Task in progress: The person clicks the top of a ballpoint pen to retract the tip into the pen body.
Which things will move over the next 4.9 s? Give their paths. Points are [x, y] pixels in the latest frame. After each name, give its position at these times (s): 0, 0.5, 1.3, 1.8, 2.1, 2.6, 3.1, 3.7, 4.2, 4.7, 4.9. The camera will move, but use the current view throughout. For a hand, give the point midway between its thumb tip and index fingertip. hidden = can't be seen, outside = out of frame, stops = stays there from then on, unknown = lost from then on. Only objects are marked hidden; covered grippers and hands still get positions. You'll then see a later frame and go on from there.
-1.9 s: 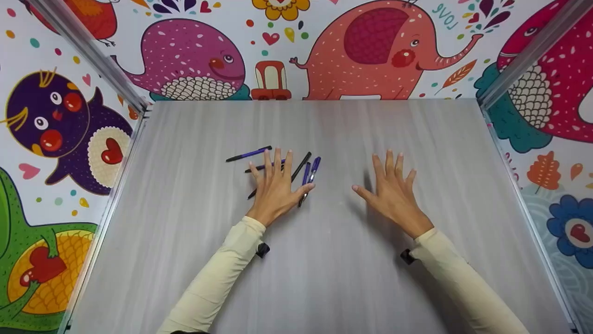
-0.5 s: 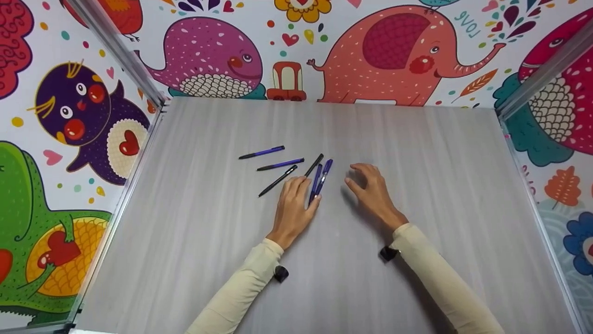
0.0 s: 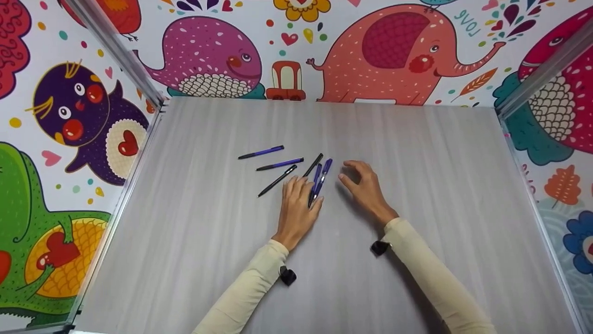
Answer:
blue pen with silver band: [322, 179] [322, 179] [323, 179] [327, 180] [333, 180] [341, 180] [351, 184] [354, 188] [353, 193] [355, 198] [356, 198]
left hand: [318, 195] [319, 199] [319, 197] [319, 199] [324, 199] [334, 198] [347, 203] [351, 210] [353, 214] [356, 217] [357, 217]
right hand: [342, 174] [336, 172] [328, 167] [335, 171] [342, 170] [351, 169] [356, 172] [357, 175] [355, 181] stops

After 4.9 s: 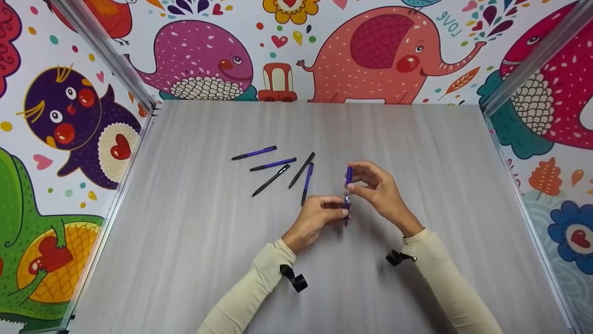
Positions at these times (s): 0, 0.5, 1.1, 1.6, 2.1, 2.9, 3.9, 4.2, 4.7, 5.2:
blue pen with silver band: [347, 194] [352, 193] [354, 190] [357, 193] [360, 194] [360, 198] [353, 202] stops
left hand: [349, 213] [351, 211] [347, 206] [348, 204] [352, 206] [352, 208] [322, 201] [313, 200] [308, 198] [308, 196]
right hand: [348, 180] [352, 178] [366, 178] [375, 184] [379, 189] [378, 192] [342, 181] [332, 180] [323, 178] [315, 173]

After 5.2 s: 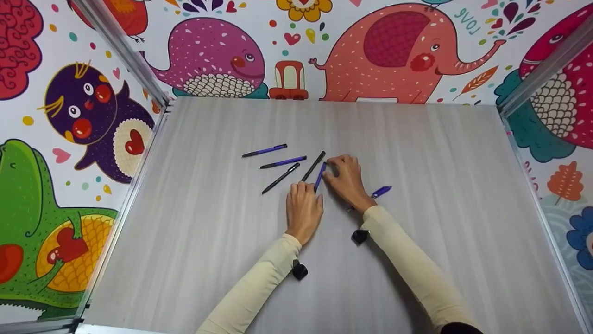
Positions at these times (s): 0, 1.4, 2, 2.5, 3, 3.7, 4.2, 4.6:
blue pen with black grip: [319, 180] [344, 182] [353, 183] [359, 189] [359, 191] [360, 192] [360, 184] [356, 183]
left hand: [318, 195] [340, 199] [350, 201] [357, 206] [359, 209] [359, 209] [352, 200] [345, 196]
right hand: [325, 172] [352, 170] [356, 174] [360, 181] [360, 183] [362, 182] [369, 173] [373, 174]

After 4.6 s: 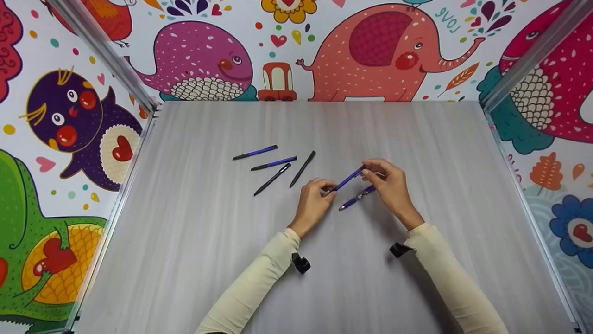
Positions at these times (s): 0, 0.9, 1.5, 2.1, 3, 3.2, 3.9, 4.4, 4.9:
black pen: [303, 169] [303, 169] [303, 169] [303, 169] [303, 169] [303, 169] [303, 169] [311, 166] [327, 167]
left hand: [337, 194] [336, 195] [336, 194] [335, 194] [306, 184] [302, 183] [298, 182] [304, 183] [317, 182]
right hand: [362, 172] [365, 182] [363, 181] [362, 180] [332, 169] [325, 167] [314, 162] [324, 158] [341, 157]

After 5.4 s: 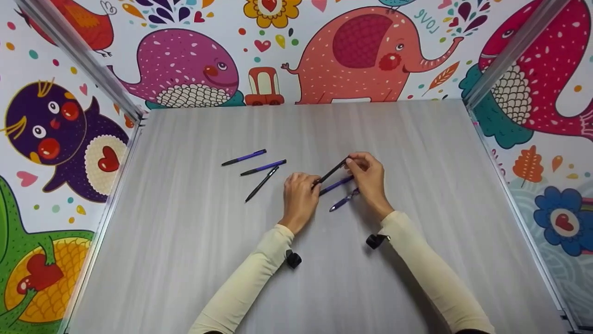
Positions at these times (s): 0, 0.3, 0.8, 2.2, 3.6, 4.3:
black pen: [331, 173] [336, 174] [343, 176] [342, 182] [333, 176] [327, 179]
left hand: [321, 186] [327, 187] [335, 193] [344, 202] [324, 195] [315, 190]

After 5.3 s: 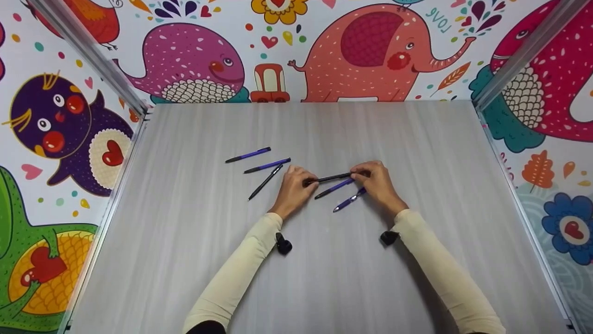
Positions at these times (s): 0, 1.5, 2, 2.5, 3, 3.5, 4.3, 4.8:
black pen with silver clip: [265, 182] [265, 182] [265, 182] [265, 182] [265, 180] [264, 180] [271, 179] [289, 180]
left hand: [318, 186] [313, 184] [298, 185] [279, 190] [265, 193] [259, 193] [267, 192] [283, 191]
right hand: [352, 178] [343, 172] [324, 172] [305, 173] [291, 174] [284, 172] [290, 169] [308, 169]

